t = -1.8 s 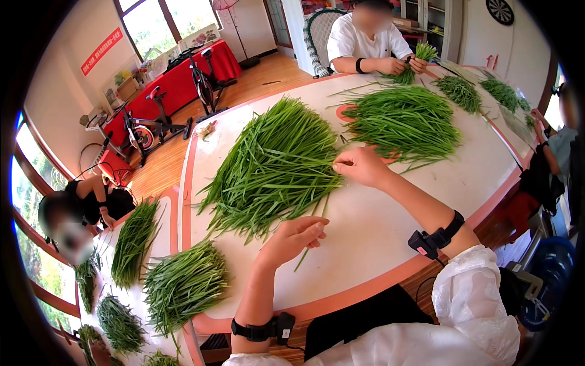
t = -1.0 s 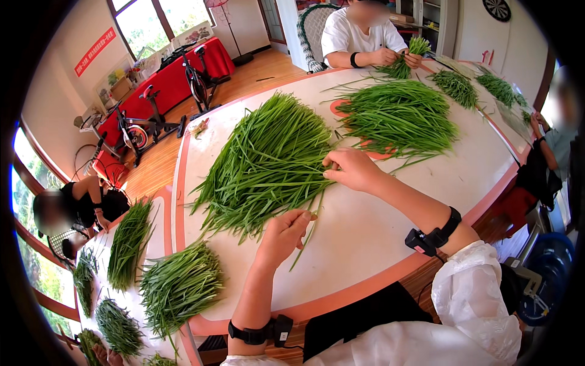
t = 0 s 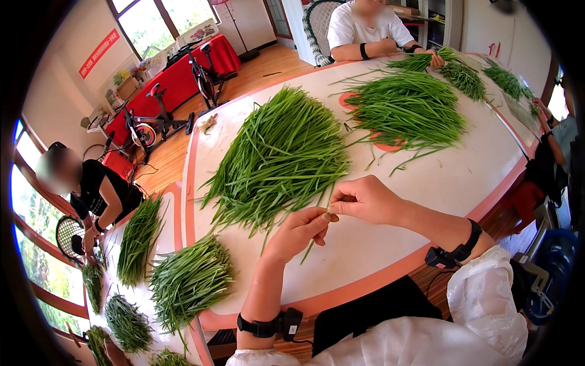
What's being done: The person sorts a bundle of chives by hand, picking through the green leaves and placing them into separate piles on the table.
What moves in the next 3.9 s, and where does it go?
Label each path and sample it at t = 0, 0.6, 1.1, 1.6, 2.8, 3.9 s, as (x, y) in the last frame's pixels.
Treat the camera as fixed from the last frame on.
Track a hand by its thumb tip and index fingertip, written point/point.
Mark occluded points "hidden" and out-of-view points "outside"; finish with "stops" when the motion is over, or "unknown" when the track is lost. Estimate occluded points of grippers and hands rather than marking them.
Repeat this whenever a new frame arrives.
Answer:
left hand: (329, 215)/(336, 220) (314, 204)/(322, 212) (319, 206)/(328, 212) (329, 218)/(336, 227) (311, 201)/(322, 205) (316, 206)/(325, 212)
right hand: (334, 208)/(338, 208) (338, 173)/(341, 168) (341, 226)/(343, 222) (333, 214)/(340, 211) (342, 226)/(346, 222) (361, 187)/(364, 184)

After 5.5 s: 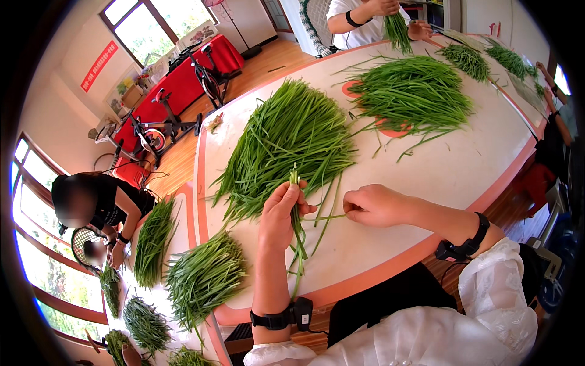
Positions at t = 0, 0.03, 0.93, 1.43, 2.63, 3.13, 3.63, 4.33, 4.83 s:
small bunch of green chives: (298, 227) (297, 227) (306, 237) (306, 233) (318, 241) (316, 239) (312, 237) (314, 236) (318, 242)
left hand: (294, 185)/(305, 185) (294, 186)/(306, 186) (320, 198)/(327, 202) (310, 192)/(320, 196) (330, 202)/(336, 211) (329, 200)/(342, 201) (318, 194)/(329, 198) (319, 195)/(334, 202) (340, 208)/(347, 215)
right hand: (354, 216)/(353, 212) (354, 217)/(354, 213) (378, 186)/(369, 184) (407, 167)/(399, 165) (337, 199)/(329, 188) (345, 145)/(342, 143) (350, 157)/(351, 154) (370, 213)/(374, 207) (353, 208)/(357, 201)

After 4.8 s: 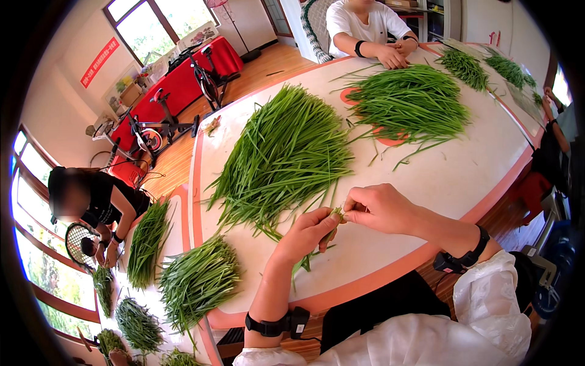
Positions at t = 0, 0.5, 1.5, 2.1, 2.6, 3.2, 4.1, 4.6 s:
small bunch of green chives: (313, 249) (313, 249) (311, 246) (311, 250) (305, 245) (301, 239) (308, 254) (305, 249)
left hand: (335, 215)/(342, 223) (335, 212)/(343, 222) (327, 207)/(334, 216) (332, 215)/(337, 224) (315, 204)/(324, 209) (301, 199)/(312, 202) (331, 215)/(335, 225) (319, 210)/(328, 215)
right hand: (348, 216)/(352, 208) (344, 210)/(345, 208) (360, 200)/(359, 197) (344, 219)/(352, 212) (340, 194)/(338, 194) (377, 174)/(381, 179) (343, 221)/(358, 221) (348, 167)/(351, 165)

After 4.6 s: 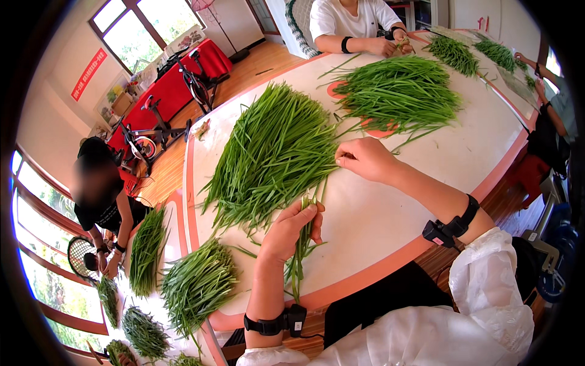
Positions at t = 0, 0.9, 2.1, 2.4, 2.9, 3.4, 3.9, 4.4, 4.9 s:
left hand: (312, 206)/(322, 211) (308, 198)/(320, 200) (321, 207)/(330, 203) (308, 200)/(317, 201) (320, 206)/(327, 210) (322, 208)/(330, 211) (317, 204)/(326, 209) (333, 215)/(340, 221) (330, 216)/(339, 221)
right hand: (340, 161)/(343, 159) (350, 215)/(353, 211) (335, 150)/(333, 143) (334, 159)/(336, 156) (335, 210)/(340, 205) (336, 156)/(337, 151) (353, 171)/(354, 170) (344, 222)/(350, 216) (337, 195)/(340, 195)

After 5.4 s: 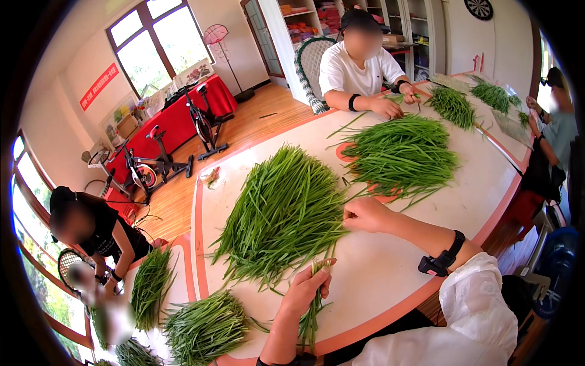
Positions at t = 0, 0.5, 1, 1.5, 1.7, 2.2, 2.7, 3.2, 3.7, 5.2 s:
left hand: (326, 268)/(335, 267) (320, 263)/(331, 264) (334, 272)/(340, 278) (330, 269)/(336, 271) (329, 270)/(336, 272) (329, 269)/(334, 268) (330, 273)/(335, 280) (328, 270)/(339, 268) (322, 264)/(331, 264) (329, 266)/(336, 265)
right hand: (348, 223)/(350, 218) (358, 279)/(355, 274) (346, 256)/(337, 256) (347, 217)/(348, 215) (353, 213)/(355, 214) (344, 278)/(352, 271) (341, 275)/(346, 268) (352, 218)/(354, 216) (362, 273)/(366, 270) (362, 238)/(362, 235)

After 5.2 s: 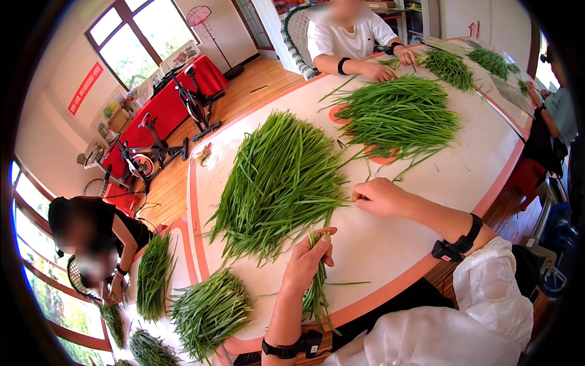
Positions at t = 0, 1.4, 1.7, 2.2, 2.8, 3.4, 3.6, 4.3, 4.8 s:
small bunch of green chives: (317, 278) (312, 282) (305, 278) (327, 300) (255, 308) (312, 265) (327, 268) (278, 269) (204, 327)
left hand: (326, 236)/(334, 234) (326, 239)/(334, 241) (306, 234)/(314, 233) (359, 270)/(362, 265) (258, 265)/(260, 261) (334, 228)/(330, 227) (354, 232)/(352, 234) (243, 212)/(256, 210) (135, 287)/(143, 282)
right hand: (361, 204)/(360, 201) (350, 208)/(353, 202) (357, 236)/(365, 233) (376, 274)/(379, 269) (345, 199)/(344, 196) (361, 229)/(363, 227) (369, 240)/(371, 234) (299, 286)/(294, 283) (347, 290)/(348, 295)

